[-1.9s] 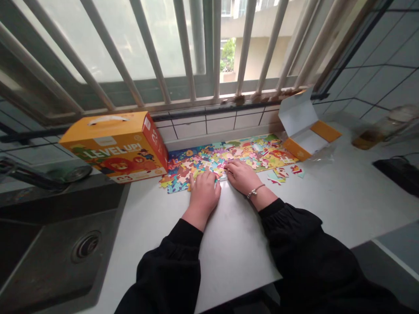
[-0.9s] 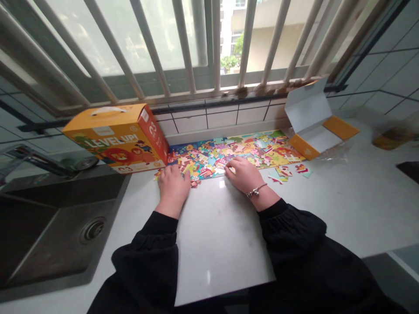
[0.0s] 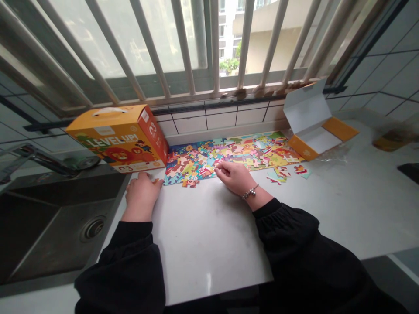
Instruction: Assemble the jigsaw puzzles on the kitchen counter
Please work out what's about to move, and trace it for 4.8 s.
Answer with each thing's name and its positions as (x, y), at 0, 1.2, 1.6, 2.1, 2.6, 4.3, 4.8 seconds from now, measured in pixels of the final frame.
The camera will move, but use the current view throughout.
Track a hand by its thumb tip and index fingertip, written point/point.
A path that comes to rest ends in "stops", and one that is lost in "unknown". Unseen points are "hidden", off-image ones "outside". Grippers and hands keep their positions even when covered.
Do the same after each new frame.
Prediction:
yellow-green puzzle piece: hidden (182, 181) (180, 179) (177, 181) (173, 183) stops
left hand: (160, 180)/(148, 177) (185, 177)/(181, 175) (191, 180)/(184, 175) (185, 169)/(176, 186) (226, 191)/(213, 201) (221, 225)/(219, 229) (237, 206)/(226, 212)
right hand: (217, 170)/(218, 175) (212, 181)/(213, 185) (211, 181)/(213, 184) (209, 181)/(216, 186) (209, 186)/(211, 186) unknown

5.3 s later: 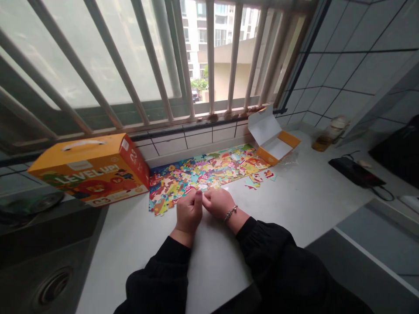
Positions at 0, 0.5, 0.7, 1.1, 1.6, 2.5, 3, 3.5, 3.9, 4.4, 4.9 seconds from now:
red-brown puzzle piece with purple spot: hidden hidden hidden hidden hidden hidden hidden (156, 183) (155, 183) (207, 206) (211, 213)
left hand: (199, 191)/(197, 207) (194, 189)/(189, 207) (191, 192)/(186, 210) (168, 192)/(167, 195) (160, 196)/(157, 194) (161, 191)/(164, 183) (160, 187)/(156, 180) (166, 183)/(155, 183) (166, 182)/(155, 183) (209, 206)/(205, 200) (212, 213)/(205, 214)
right hand: (200, 195)/(206, 205) (239, 171)/(243, 182) (265, 173)/(275, 175) (262, 176)/(274, 177) (262, 175)/(274, 175) (251, 169)/(253, 174) (238, 170)/(245, 182) (243, 167)/(244, 177) (243, 168)/(244, 178) stops

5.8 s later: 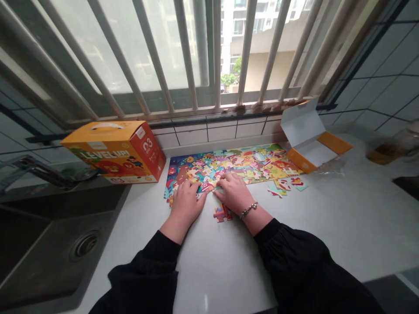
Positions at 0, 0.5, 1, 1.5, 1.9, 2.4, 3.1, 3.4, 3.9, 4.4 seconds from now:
puzzle piece with red and blue stripes: hidden hidden hidden hidden (270, 164) (270, 163) (241, 175) (220, 204) stops
left hand: (205, 192)/(201, 184) (206, 192)/(202, 186) (202, 189)/(201, 186) (210, 195)/(210, 200) (226, 225)/(220, 208) (228, 231)/(219, 217) (220, 205)/(217, 201) (212, 198)/(213, 197) (226, 230)/(223, 203) (226, 233)/(223, 200)
right hand: (215, 192)/(217, 188) (221, 183)/(222, 181) (222, 180)/(224, 178) (252, 164)/(252, 164) (267, 167)/(271, 163) (267, 165)/(269, 164) (242, 174)/(246, 172) (219, 204)/(226, 200) (225, 203)/(227, 200) (223, 206)/(226, 200)

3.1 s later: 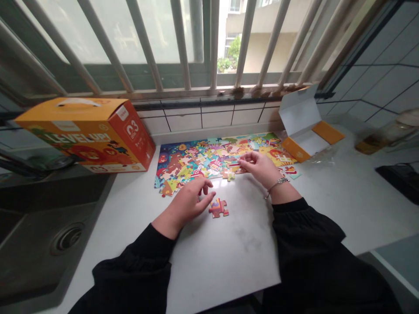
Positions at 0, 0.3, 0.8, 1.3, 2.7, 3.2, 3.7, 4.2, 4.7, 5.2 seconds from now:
puzzle piece with red and blue stripes: (236, 164) (214, 193) stops
left hand: (214, 195)/(211, 191) (206, 188)/(207, 187) (220, 219)/(217, 192) (220, 222)/(217, 190) (222, 220)/(210, 197) (221, 219)/(210, 196) (221, 219)/(211, 199) (221, 218)/(214, 203) stops
right hand: (237, 162)/(242, 161) (214, 193)/(221, 189) (219, 193)/(221, 190) (217, 196)/(220, 189) (214, 202)/(212, 196) (214, 202)/(214, 204) (217, 200)/(215, 202) (219, 198)/(218, 195) (219, 197)/(218, 196) (218, 191)/(218, 191)

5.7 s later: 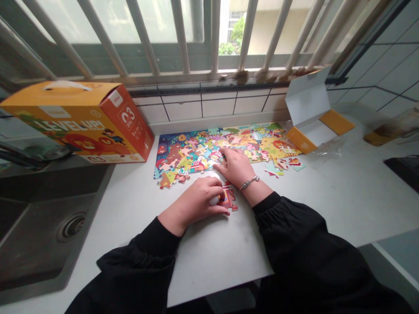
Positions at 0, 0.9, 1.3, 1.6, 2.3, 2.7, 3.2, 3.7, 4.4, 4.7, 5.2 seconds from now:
red barn-roof puzzle piece with white window: (216, 157) (218, 164) (223, 164) (209, 185) (209, 189) (209, 188) (209, 191) (211, 190) stops
left hand: (232, 214)/(221, 204) (203, 176)/(205, 171) (204, 175)/(205, 172) (199, 169)/(201, 170) (214, 198)/(213, 190) (214, 192)/(213, 189) (215, 197)/(217, 188) (217, 195)/(218, 189) (157, 168)/(161, 167) (164, 168)/(170, 166) (170, 166)/(175, 165)
right hand: (216, 164)/(218, 153) (214, 168)/(215, 164) (221, 170)/(220, 160) (213, 192)/(210, 179) (223, 189)/(222, 185) (222, 190)/(220, 186) (221, 184)/(222, 182) (220, 174)/(221, 177) (222, 173)/(222, 175) (223, 171)/(223, 173) (237, 161)/(238, 164)

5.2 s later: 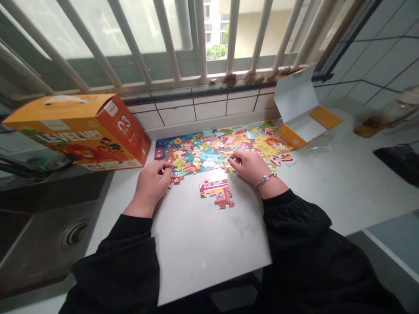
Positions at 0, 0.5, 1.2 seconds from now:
left hand: (167, 169)/(172, 168) (178, 171)/(183, 170) (266, 225)/(272, 226)
right hand: (231, 160)/(232, 164) (301, 153)/(295, 153) (282, 160)/(289, 160)

